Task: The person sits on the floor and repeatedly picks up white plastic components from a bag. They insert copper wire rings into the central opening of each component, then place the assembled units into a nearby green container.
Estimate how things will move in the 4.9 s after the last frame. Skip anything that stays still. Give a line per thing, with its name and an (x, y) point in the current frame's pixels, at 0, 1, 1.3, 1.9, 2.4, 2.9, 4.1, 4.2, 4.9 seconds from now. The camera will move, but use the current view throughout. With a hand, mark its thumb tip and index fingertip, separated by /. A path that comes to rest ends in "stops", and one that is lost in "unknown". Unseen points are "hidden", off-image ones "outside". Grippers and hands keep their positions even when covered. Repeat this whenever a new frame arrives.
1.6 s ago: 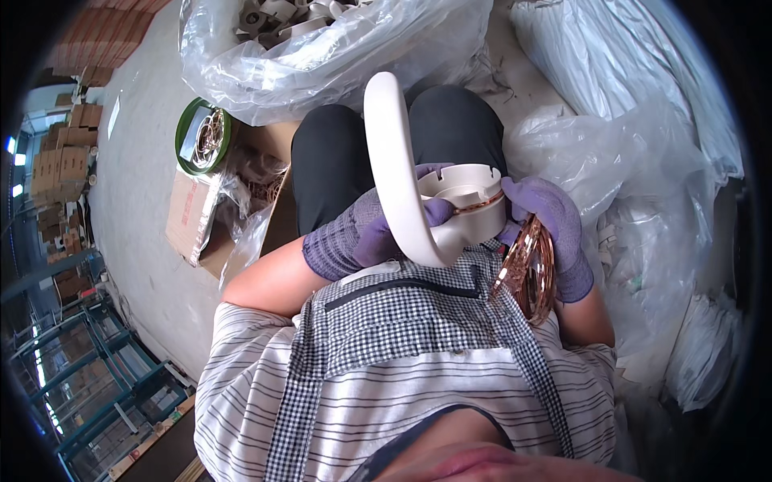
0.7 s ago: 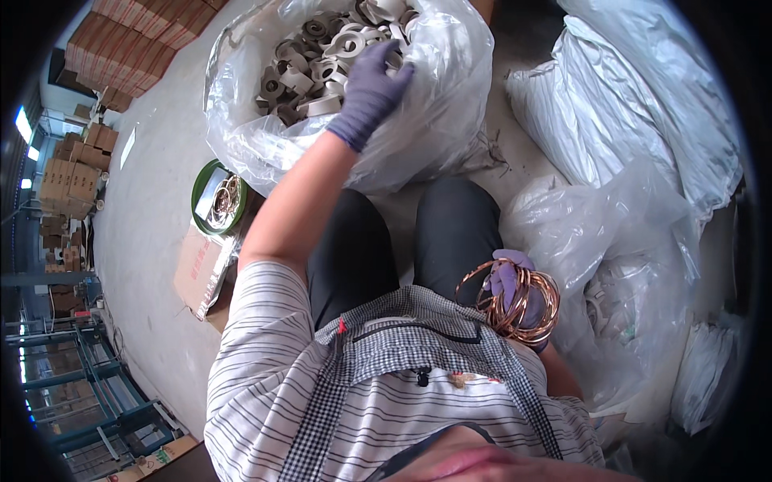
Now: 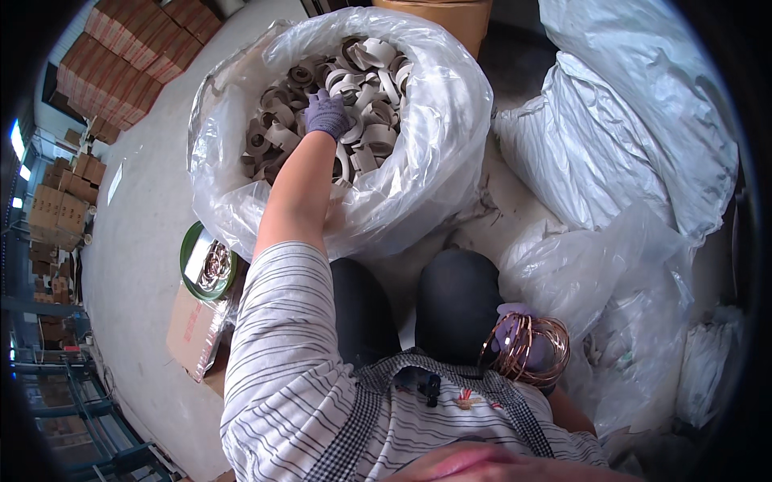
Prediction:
white plastic jug top with handle: hidden (464, 312) (465, 310) (465, 320) (460, 319) (436, 326) (455, 325) stops
bunch of copper rings: (528, 349) (542, 333) (539, 339) (594, 354) (528, 370) (511, 364) (517, 366) (531, 365) (545, 345)
single copper ring: hidden (498, 304) (491, 307) (489, 317) (361, 298) (322, 326) (460, 342) (464, 339) (466, 322)
left hand: (348, 120)/(337, 98) (441, 359)/(467, 326) (456, 334)/(457, 322) (444, 319)/(453, 319) (395, 294)/(407, 306) (355, 323)/(367, 353) (452, 332)/(459, 323) (446, 320)/(455, 317) (428, 303)/(446, 306)
right hand: (510, 322)/(499, 309) (544, 291)/(513, 272) (523, 301)/(506, 278) (601, 298)/(592, 329) (486, 346)/(478, 331) (484, 325)/(474, 316) (465, 361)/(464, 322) (477, 349)/(472, 323) (516, 297)/(491, 320)

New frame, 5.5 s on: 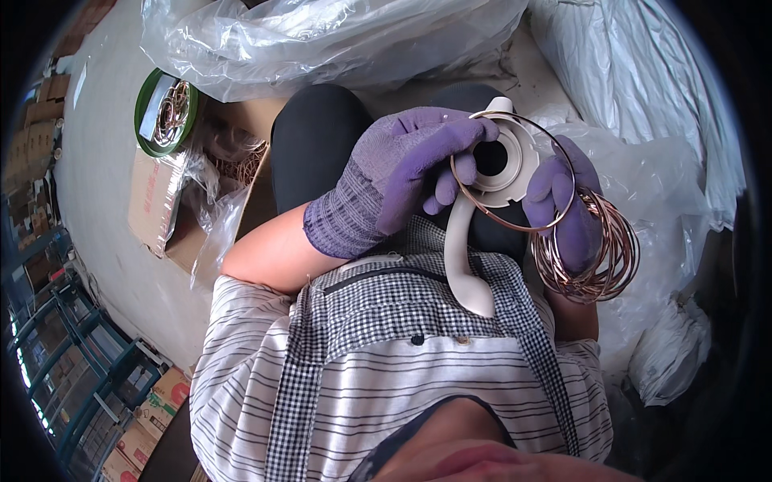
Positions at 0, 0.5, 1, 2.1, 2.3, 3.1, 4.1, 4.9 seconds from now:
bunch of copper rings: (585, 245) (590, 250) (582, 262) (571, 261) (570, 261) (587, 254) (585, 249) (566, 267)
single copper ring: (513, 171) (515, 190) (522, 197) (511, 193) (513, 193) (511, 196) (504, 146) (531, 170)
left hand: (464, 120)/(488, 146) (481, 134)/(499, 151) (483, 188)/(495, 126) (446, 157)/(479, 136) (452, 158)/(478, 142) (463, 153)/(478, 129) (439, 171)/(438, 88) (468, 172)/(466, 114)
right hand: (559, 175)/(544, 132) (567, 178)/(551, 138) (570, 213)/(545, 148) (543, 193)/(542, 143) (541, 190)/(544, 142) (572, 160)/(545, 142) (576, 168)/(539, 140) (514, 181)/(507, 164)

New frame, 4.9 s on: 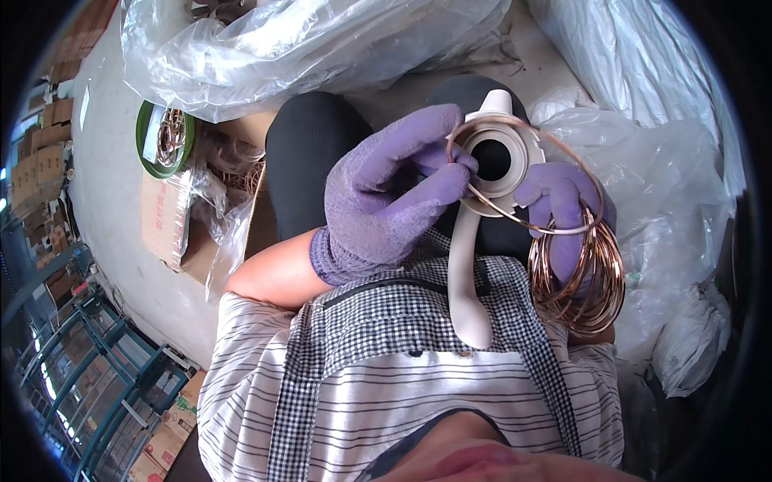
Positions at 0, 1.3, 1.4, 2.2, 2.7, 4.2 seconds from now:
bunch of copper rings: (577, 272) (571, 271) (572, 271) (542, 247) (543, 251) (535, 238)
single copper ring: (526, 176) (494, 185) (497, 176) (503, 172) (507, 174) (485, 158)
left hand: (454, 184)/(447, 117) (452, 172)/(471, 120) (454, 159)/(475, 112) (466, 141)/(496, 106) (467, 145)/(502, 114) (469, 214)/(484, 102)
right hand: (518, 180)/(510, 161) (526, 186)/(526, 177) (529, 182)/(530, 174) (515, 182)/(529, 141) (516, 195)/(529, 147) (511, 187)/(518, 123)

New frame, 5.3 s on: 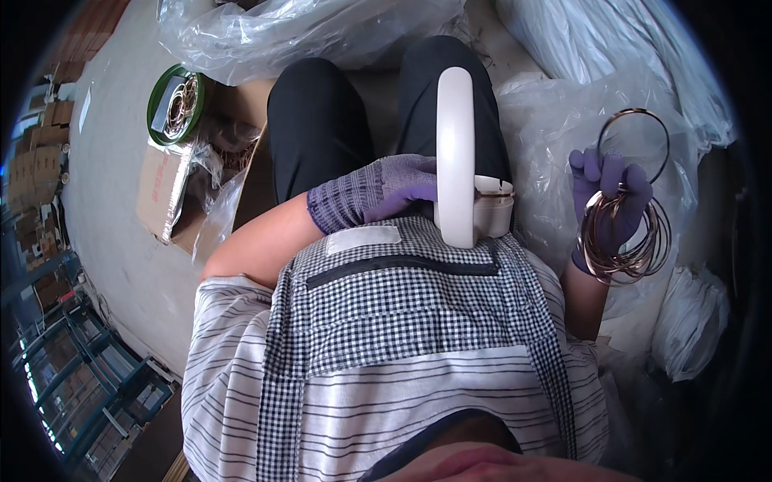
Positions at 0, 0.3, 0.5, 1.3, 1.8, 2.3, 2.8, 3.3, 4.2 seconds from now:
white plastic jug top with handle: (473, 200) (468, 198) (468, 198) (483, 190) (496, 179) (473, 194) (465, 184) (446, 154) (481, 147)
bunch of copper rings: (625, 229) (638, 295) (613, 263) (549, 248) (556, 245) (532, 257) (540, 253) (551, 251) (550, 241)
single copper ring: (491, 194) (488, 191) (487, 191) (471, 176) (485, 161) (493, 187) (477, 172) (461, 142) (496, 147)
left hand: (455, 205)/(466, 187) (457, 198)/(466, 184) (450, 202)/(467, 186) (458, 237)/(461, 163) (463, 207)/(469, 160) (456, 220)/(462, 166) (449, 217)/(447, 151) (438, 166)/(423, 100) (458, 170)/(485, 108)
right hand: (639, 186)/(620, 202) (670, 232)/(660, 225) (600, 236)/(596, 200) (495, 218)/(508, 168) (499, 217)/(519, 183) (485, 222)/(502, 182) (486, 221)/(502, 167) (488, 206)/(524, 138) (515, 181)/(543, 138)

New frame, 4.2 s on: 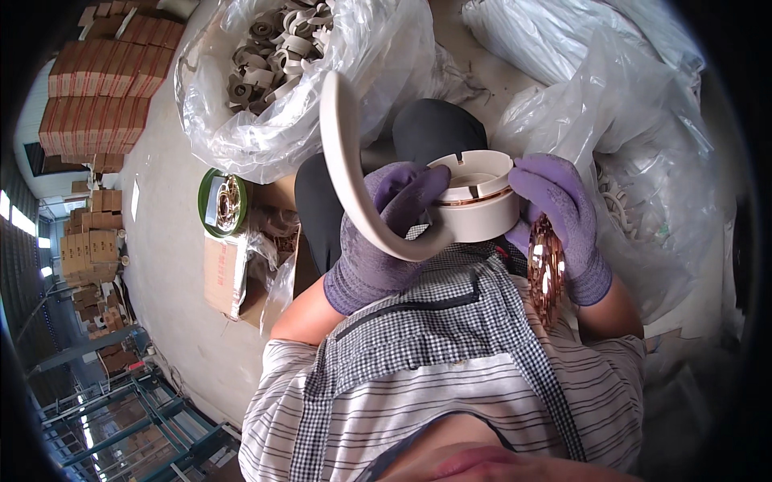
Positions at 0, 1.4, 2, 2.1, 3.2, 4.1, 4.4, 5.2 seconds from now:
white plastic jug top with handle: (458, 202) (674, 183) hidden hidden hidden hidden hidden hidden
white plastic jug top with handle: hidden hidden hidden hidden (283, 93) (457, 156) (447, 152) (445, 155)
bunch of copper rings: (545, 268) (672, 242) (632, 164) (555, 170) (543, 155) (542, 182) (524, 177) (575, 180)
single copper ring: hidden hidden hidden hidden hidden (482, 145) (462, 147) (454, 147)
left hand: (448, 227)/(445, 171) (446, 304)/(482, 307) (494, 225)/(516, 197) (413, 105)/(424, 83) (237, 85)/(256, 84) (469, 182)/(451, 101) (421, 147)/(431, 146) (408, 141)/(424, 132)
right hand: (503, 220)/(509, 175) (677, 224)/(678, 210) (578, 135)/(556, 130) (531, 127)/(507, 126) (528, 102)/(497, 117) (526, 151)/(499, 133) (485, 130)/(476, 129) (563, 121)/(556, 145)

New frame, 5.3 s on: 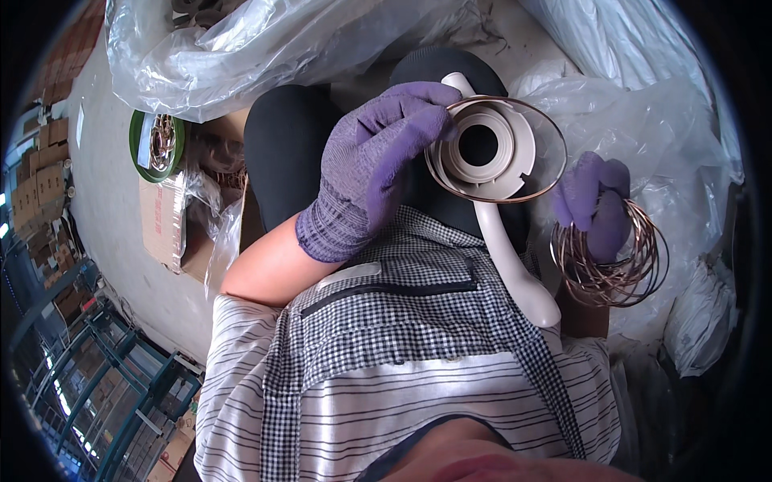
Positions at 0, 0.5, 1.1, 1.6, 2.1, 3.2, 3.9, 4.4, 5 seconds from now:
bunch of copper rings: (609, 253) (590, 242) (563, 252) (600, 262) (555, 233) (571, 213) (584, 208) (576, 191) (574, 182)
single copper ring: (496, 148) (496, 154) (513, 217) (516, 176) (486, 155) (482, 140) (487, 152) (483, 146) (473, 132)
left hand: (430, 117)/(455, 104) (419, 122)/(448, 135) (469, 169)/(476, 170) (457, 189)/(469, 104) (445, 150)/(446, 95) (429, 153)/(446, 106) (475, 214)/(452, 105) (470, 203)/(446, 99) (467, 199)/(429, 75)
right hand: (612, 193)/(600, 166) (559, 165)/(548, 140) (525, 167)/(536, 121) (552, 172)/(566, 163) (528, 143)/(524, 138) (525, 127)/(513, 107) (540, 147)/(523, 113) (516, 127)/(499, 93) (523, 115)/(498, 88)

